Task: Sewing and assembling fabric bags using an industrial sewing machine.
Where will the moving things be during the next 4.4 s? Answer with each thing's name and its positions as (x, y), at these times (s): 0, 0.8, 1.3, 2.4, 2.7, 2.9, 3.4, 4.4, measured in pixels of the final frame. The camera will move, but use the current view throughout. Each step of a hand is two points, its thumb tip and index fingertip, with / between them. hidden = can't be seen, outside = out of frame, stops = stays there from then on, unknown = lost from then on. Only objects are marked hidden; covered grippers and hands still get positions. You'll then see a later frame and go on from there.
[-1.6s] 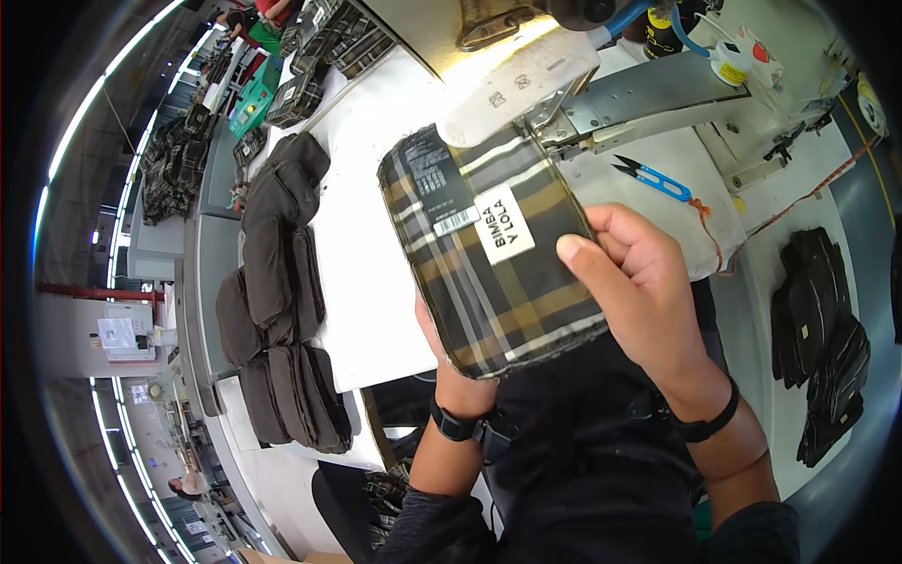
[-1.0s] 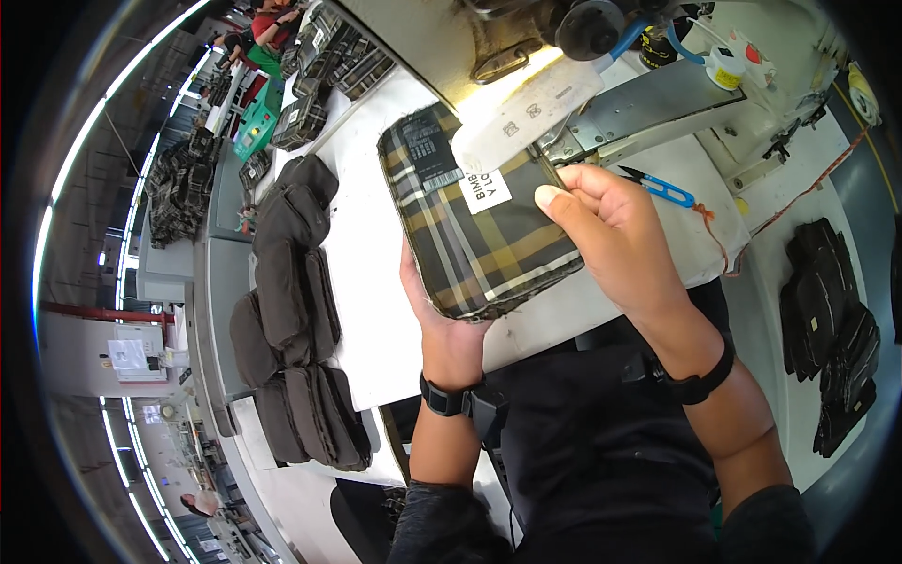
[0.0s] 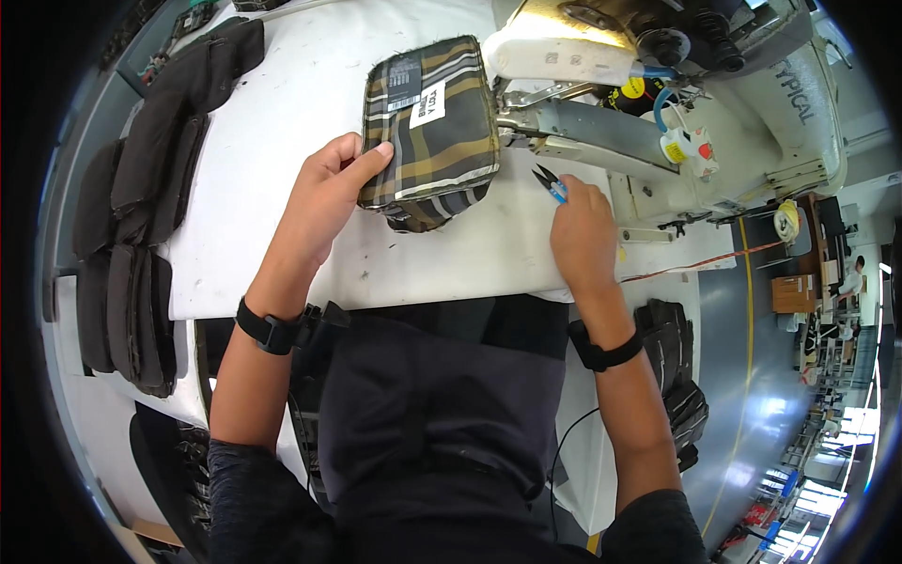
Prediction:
plaid zippered fabric bag: (430, 130) (337, 186) (341, 192) (341, 192) (341, 192) (341, 192) (310, 165) (287, 201)
blue thread snips: (555, 188) (417, 189) (542, 210) (532, 212) stops
left hand: (380, 151)/(375, 172) (303, 234)/(288, 250) outside/(196, 555) outside outside (452, 421)/(458, 413) (316, 230)/(309, 220) (225, 203)/(239, 200)
right hand: (564, 204)/(562, 180) (430, 203)/(432, 215) (539, 216)/(549, 197) (538, 208)/(541, 201) (543, 207)/(543, 200) stops

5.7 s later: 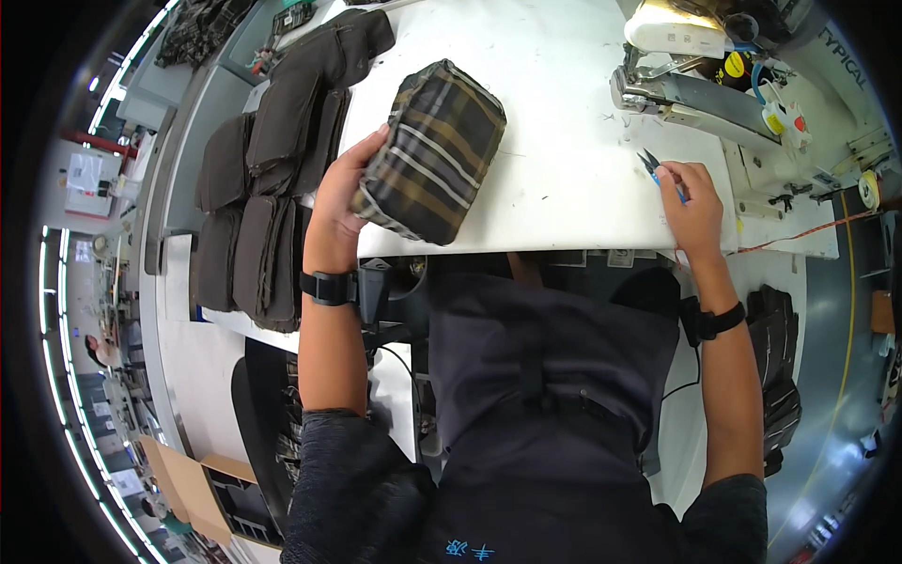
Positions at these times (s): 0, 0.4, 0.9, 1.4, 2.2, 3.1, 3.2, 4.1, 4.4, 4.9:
plaid zippered fabric bag: (431, 152) (454, 189) (489, 152) (498, 191) (489, 172) (476, 150) (477, 150) (501, 165) (512, 171) (514, 199)
left hand: (379, 130)/(401, 133) (399, 201)/(407, 165) (440, 144)/(477, 172) (452, 183)/(469, 160) (511, 213)/(473, 219) (482, 249)/(497, 200) (481, 251)/(497, 205) (521, 233)/(488, 262) (527, 260)/(504, 269) (538, 293)/(517, 298)
right hand: (663, 175)/(666, 166) (542, 235)/(523, 189) (526, 197)/(548, 209) (577, 247)/(573, 208) (541, 194)/(542, 191) (532, 238)/(532, 221) (531, 241)/(531, 224) (550, 239)/(554, 192) (550, 251)/(541, 173) (569, 237)/(558, 167)

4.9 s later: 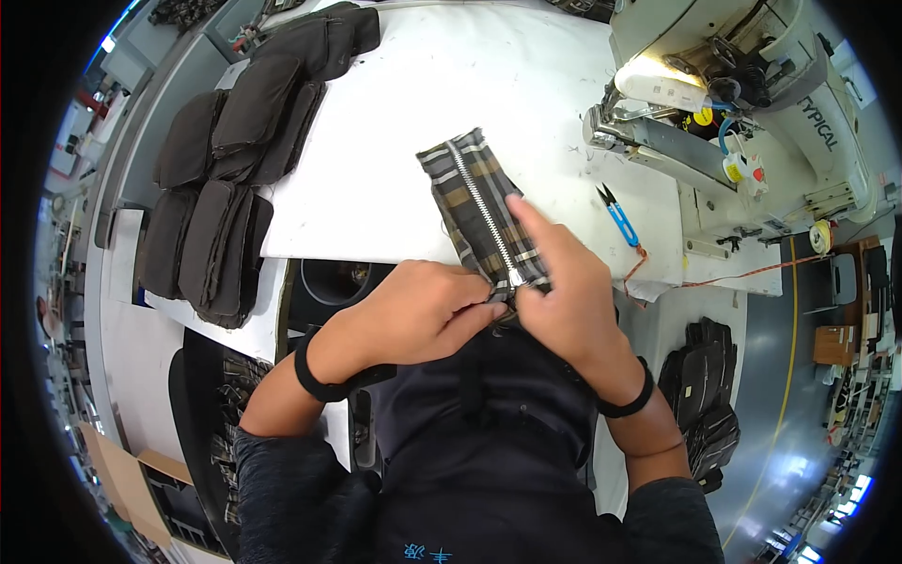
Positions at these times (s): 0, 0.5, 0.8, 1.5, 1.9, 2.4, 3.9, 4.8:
plaid zippered fabric bag: (482, 219) (460, 231) (457, 235) (471, 256) (498, 299) (500, 306) (501, 349) (464, 224)
left hand: (491, 312)/(469, 315) (472, 278)/(437, 163) (445, 280)/(455, 167) (420, 242)/(427, 158) (479, 261)/(493, 209) (474, 263)/(505, 211) (475, 258)/(459, 273) (407, 208)/(410, 164)
right hand: (525, 261)/(526, 193) (486, 276)/(504, 219) (478, 283)/(493, 224) (523, 300)/(526, 254) (516, 261)/(519, 201) (521, 267)/(521, 218) (529, 297)/(523, 289) (529, 248)/(522, 190)

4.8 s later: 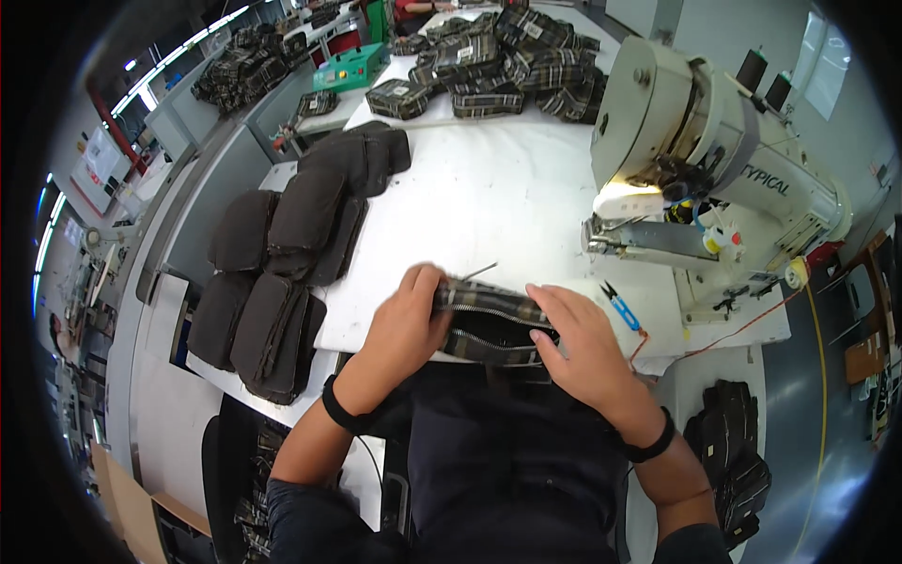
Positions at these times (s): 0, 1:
plaid zippered fabric bag: (490, 324) (402, 134)
left hand: (445, 312)/(447, 278) (368, 126)/(367, 151)
right hand: (543, 340)/(533, 294) (535, 373)/(545, 324)

